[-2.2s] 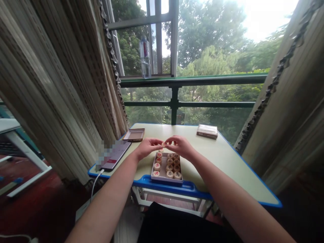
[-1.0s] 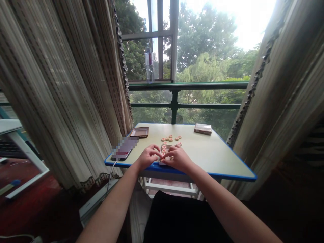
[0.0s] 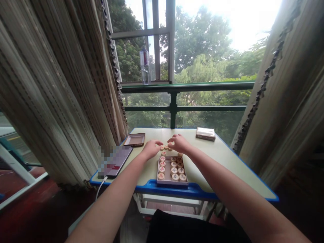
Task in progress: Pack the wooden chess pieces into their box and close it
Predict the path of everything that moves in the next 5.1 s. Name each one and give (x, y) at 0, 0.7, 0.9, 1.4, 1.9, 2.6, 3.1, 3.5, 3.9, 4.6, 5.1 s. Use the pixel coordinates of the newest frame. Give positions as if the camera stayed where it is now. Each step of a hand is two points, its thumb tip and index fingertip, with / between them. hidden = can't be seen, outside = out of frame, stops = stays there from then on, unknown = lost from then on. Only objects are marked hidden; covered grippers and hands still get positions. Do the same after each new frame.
round wooden chess piece with red character: (163, 147) (166, 147) (168, 147) (167, 145) (167, 144) (167, 154) (166, 158) (165, 159) (165, 160) (166, 161) (167, 163)
left hand: (160, 147)/(163, 145) (164, 147)/(166, 146) (168, 147)/(168, 146) (167, 147)/(168, 144) (167, 146)/(168, 143) (167, 157)/(167, 152) (165, 158)/(165, 156) (163, 159)/(166, 157) (163, 159)/(165, 157) (163, 158)/(164, 157) (161, 156)/(163, 156)
right hand: (169, 145)/(168, 143) (166, 149)/(167, 147) (167, 150)/(168, 146) (166, 147)/(168, 144) (167, 145)/(168, 142) (167, 157)/(168, 153) (167, 160)/(168, 157) (165, 162)/(166, 158) (167, 161)/(165, 158) (166, 162)/(165, 159) (167, 163)/(165, 161)

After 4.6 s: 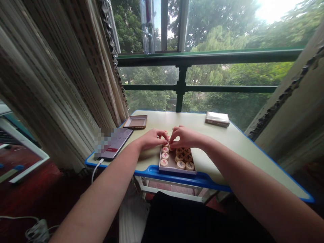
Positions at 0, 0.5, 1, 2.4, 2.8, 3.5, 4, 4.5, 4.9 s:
left hand: (167, 143)/(168, 141) (165, 140)/(168, 140) (163, 140)/(167, 141) (161, 139)/(167, 141) (161, 139)/(168, 141) (164, 141)/(168, 142) (164, 140)/(168, 141) (159, 134)/(166, 134) (168, 131)/(170, 129)
right hand: (171, 147)/(169, 144) (172, 148)/(170, 146) (171, 149)/(170, 147) (171, 148)/(170, 146) (171, 147)/(170, 146) (172, 148)/(170, 148) (172, 147)/(171, 147) (179, 131)/(178, 130) (185, 129)/(184, 128)

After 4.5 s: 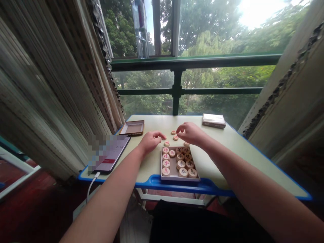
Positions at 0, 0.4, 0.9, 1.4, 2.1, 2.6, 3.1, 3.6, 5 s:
round wooden chess piece with red character: hidden (184, 132) (184, 132) (186, 130) (186, 130) (181, 133) (178, 130) (177, 127) (171, 144)
round wooden chess piece with red character: hidden hidden (174, 132) (174, 132) (173, 133) (167, 134) stops
left hand: (158, 140)/(165, 139) (166, 136)/(168, 134) (175, 131)/(175, 131) (176, 132)/(173, 131) (171, 132)/(174, 130) (166, 131)/(171, 128) (173, 132)/(174, 128) (177, 129)/(176, 126) (171, 148)/(170, 143)
right hand: (179, 136)/(177, 135) (184, 133)/(182, 132) (186, 132)/(185, 131) (185, 132)/(184, 131) (185, 132)/(182, 131) (182, 136)/(179, 134) (179, 132)/(177, 127) (177, 130)/(176, 126) (173, 148)/(173, 143)

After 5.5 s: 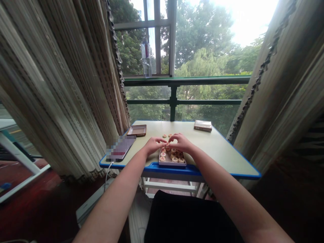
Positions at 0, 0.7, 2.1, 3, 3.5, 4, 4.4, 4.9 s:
round wooden chess piece with red character: (165, 136) (165, 136) (165, 136) (170, 133) stops
left hand: (167, 144)/(167, 143) (165, 145)/(168, 145) (163, 136)/(165, 134) (171, 133)/(171, 132) (171, 135)/(171, 131) (171, 134)/(172, 132) (171, 134)/(171, 131) (171, 136)/(170, 133)
right hand: (167, 145)/(169, 143) (169, 147)/(168, 144) (177, 134)/(173, 134) (172, 134)/(171, 132) stops

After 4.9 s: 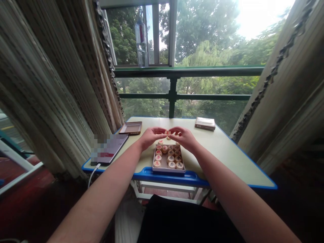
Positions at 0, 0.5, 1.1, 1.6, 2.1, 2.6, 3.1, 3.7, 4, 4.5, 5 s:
round wooden chess piece with red character: (168, 133) (165, 146) (163, 148) (163, 149) (164, 149) (163, 151) (163, 151) (163, 153) stops
left hand: (168, 136)/(167, 131) (164, 150)/(164, 144) (164, 152)/(163, 147) (161, 147)/(163, 145) stops
right hand: (169, 135)/(168, 132) (166, 149)/(166, 144) (164, 150)/(164, 147) (164, 152)/(165, 148) (164, 152)/(165, 149) (164, 154)/(164, 150) (164, 154)/(165, 151) (164, 154)/(165, 152) (164, 154)/(164, 153) (163, 156)/(164, 154) (164, 158)/(163, 157)

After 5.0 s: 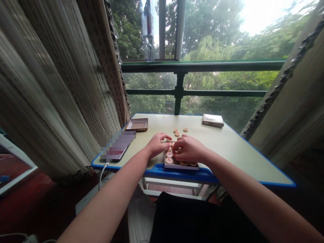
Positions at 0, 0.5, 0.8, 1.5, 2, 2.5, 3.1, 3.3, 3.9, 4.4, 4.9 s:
round wooden chess piece with red character: hidden hidden hidden (169, 138) (169, 134) (173, 132) (181, 131) (181, 131) (179, 138) (175, 146) (175, 149)
left hand: (170, 145)/(172, 141) (169, 145)/(172, 141) (168, 144)/(172, 140) (164, 138)/(170, 138) (171, 133)/(169, 132) (175, 133)/(172, 132) (182, 133)/(181, 130) (182, 133)/(181, 131) (180, 141)/(178, 137) (176, 150)/(174, 146) (176, 151)/(173, 147)
right hand: (176, 155)/(175, 153) (177, 154)/(175, 153) (177, 153)/(174, 152) (182, 133)/(178, 134) (189, 138)/(186, 137) (187, 137)/(186, 135) (182, 133)/(182, 130) (182, 133)/(182, 130) (181, 140)/(179, 137) (179, 149)/(177, 145) (177, 150)/(177, 147)

